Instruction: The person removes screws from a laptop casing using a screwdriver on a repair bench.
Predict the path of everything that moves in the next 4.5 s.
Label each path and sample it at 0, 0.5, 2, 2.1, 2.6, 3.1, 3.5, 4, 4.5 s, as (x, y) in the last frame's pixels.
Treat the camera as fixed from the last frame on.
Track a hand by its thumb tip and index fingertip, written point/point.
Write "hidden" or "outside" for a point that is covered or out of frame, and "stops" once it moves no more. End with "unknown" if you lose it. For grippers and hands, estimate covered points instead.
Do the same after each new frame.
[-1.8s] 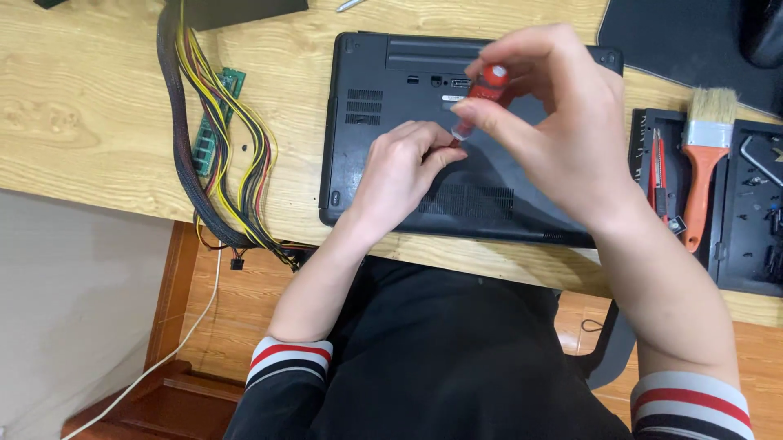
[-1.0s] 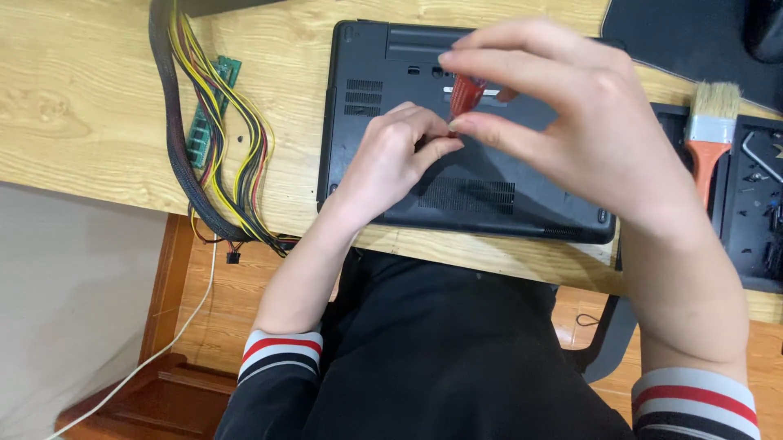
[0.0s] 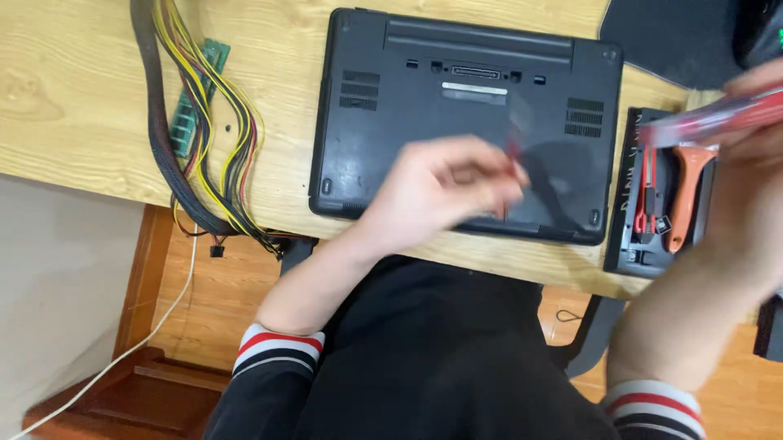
red screwdriver handle: (716, 120) (603, 179) (600, 211) (597, 219) (610, 211) (574, 64) (511, 77) (511, 83) (500, 71)
red screwdriver shaft: (509, 171) (480, 146) (524, 207) (519, 206) (530, 220) (503, 111) (457, 126) (453, 133) (455, 123)
left hand: (504, 197)/(514, 185) (490, 157)/(487, 139) (510, 217)/(526, 192) (509, 211)/(519, 189) (526, 233)/(529, 214) (424, 145)/(432, 105) (429, 158)/(434, 115) (428, 157)/(433, 115) (428, 148)/(435, 106)
right hand: (777, 127)/(743, 104) (655, 190)/(646, 173) (641, 218)/(636, 191) (631, 233)/(631, 201) (562, 216)/(577, 182) (535, 90)/(539, 63) (476, 103)/(487, 79) (475, 105)/(487, 82) (464, 116)/(475, 60)

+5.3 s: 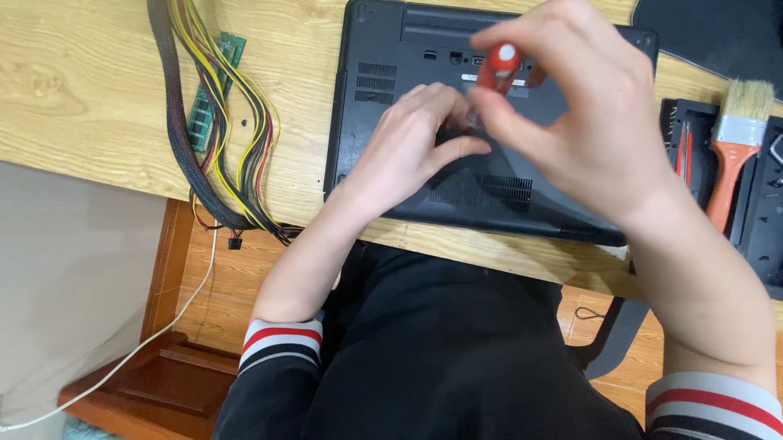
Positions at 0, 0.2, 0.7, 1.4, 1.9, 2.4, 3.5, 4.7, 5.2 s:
black laptop: (489, 120) (489, 120) (489, 120) (489, 120) (489, 120) (489, 120) (473, 153) (530, 143) (533, 123)
red screwdriver handle: (494, 78) (501, 83) (519, 78) (513, 103) (681, 155) (623, 273) (600, 182) (504, 36) hidden
left hand: (480, 144)/(454, 125) (476, 138)/(476, 123) (484, 138)/(481, 117) (483, 142)/(469, 123) (447, 149)/(455, 138) (461, 143)/(447, 141) (324, 142)/(314, 149) (562, 294)/(561, 304) (418, 141)/(412, 133)
right hand: (483, 96)/(491, 52) (486, 104)/(485, 61) (477, 94)/(489, 20) (470, 124)/(481, 28) (616, 146)/(656, 73) (589, 271)/(578, 233) (566, 182)/(585, 154) (472, 68)/(489, 11) (572, 252)/(573, 200)

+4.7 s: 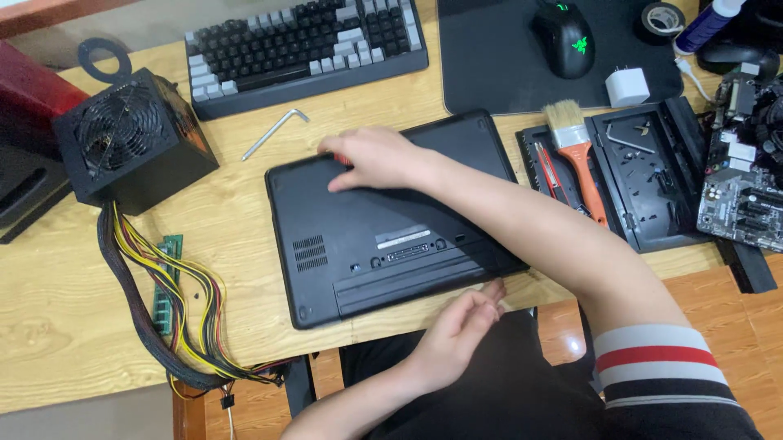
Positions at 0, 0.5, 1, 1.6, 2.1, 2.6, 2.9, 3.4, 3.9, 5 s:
black laptop: (396, 218) (387, 204) (376, 212) (366, 219) stops
red screwdriver handle: (343, 159) hidden hidden (595, 295) (627, 295) (562, 281) (546, 297) (558, 310) stops
red screwdriver shaft: hidden hidden hidden (544, 325) (528, 286) (492, 270) (483, 270) (493, 293) (496, 300) (491, 301)
left hand: (487, 314)/(493, 322) (316, 257)/(308, 254) (327, 305)/(314, 306) (467, 338)/(471, 326) (451, 290)/(452, 277) (441, 296)/(446, 279) (433, 291)/(442, 272) (449, 288)/(452, 270) (457, 296)/(457, 268) (456, 294)/(454, 273)
right hand: (332, 188)/(325, 148) (476, 277)/(452, 239) (478, 250)/(450, 227) (577, 279)/(560, 269) (617, 293)/(599, 284) (563, 282)/(554, 275) (537, 303)/(532, 281) (541, 313)/(535, 291) (541, 315)/(539, 293) (535, 314)/(536, 296)

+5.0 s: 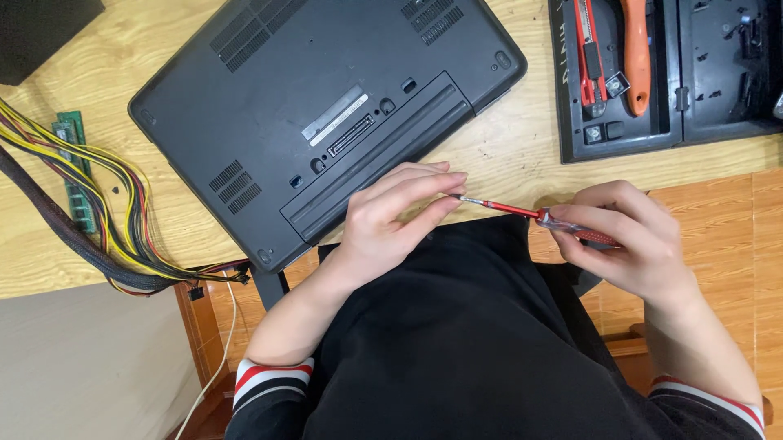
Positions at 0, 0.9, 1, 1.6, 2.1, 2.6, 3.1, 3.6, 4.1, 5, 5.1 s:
red screwdriver handle: (580, 229) (580, 231) (580, 232) (582, 227) (591, 189) (586, 182) stops
red screwdriver shaft: (502, 207) (502, 214) (502, 213) (505, 205) (533, 135) (533, 127) stops
small black screw: (456, 196) (457, 206) (459, 206) (462, 197) (502, 109) (502, 98) stops
left hand: (458, 201)/(459, 174) (459, 211)/(463, 186) (459, 212)/(463, 188) (463, 215)/(466, 177) (452, 145)/(449, 104) (485, 100)/(463, 54) (489, 97)/(467, 57) stops
right hand: (554, 226)/(562, 207) (550, 230)/(561, 210) (551, 230)/(560, 210) (555, 224)/(564, 204) (571, 178)/(583, 159) (567, 171)/(578, 151) (565, 167)/(576, 149) (564, 169)/(577, 149) (565, 172)/(578, 158) stops

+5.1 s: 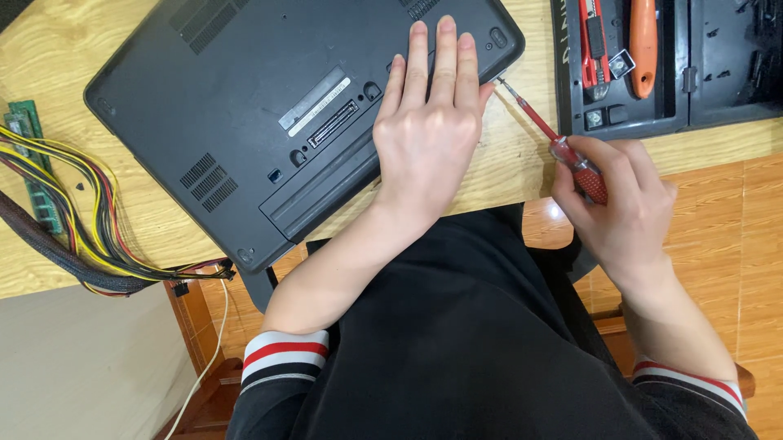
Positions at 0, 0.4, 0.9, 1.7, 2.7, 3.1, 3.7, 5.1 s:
right hand: (562, 160)/(579, 147) (561, 160)/(576, 147) (561, 160)/(576, 144) (557, 157)/(571, 144) (554, 159)/(572, 147) (551, 161)/(570, 148) (552, 157)/(570, 140) (545, 160)/(565, 146)

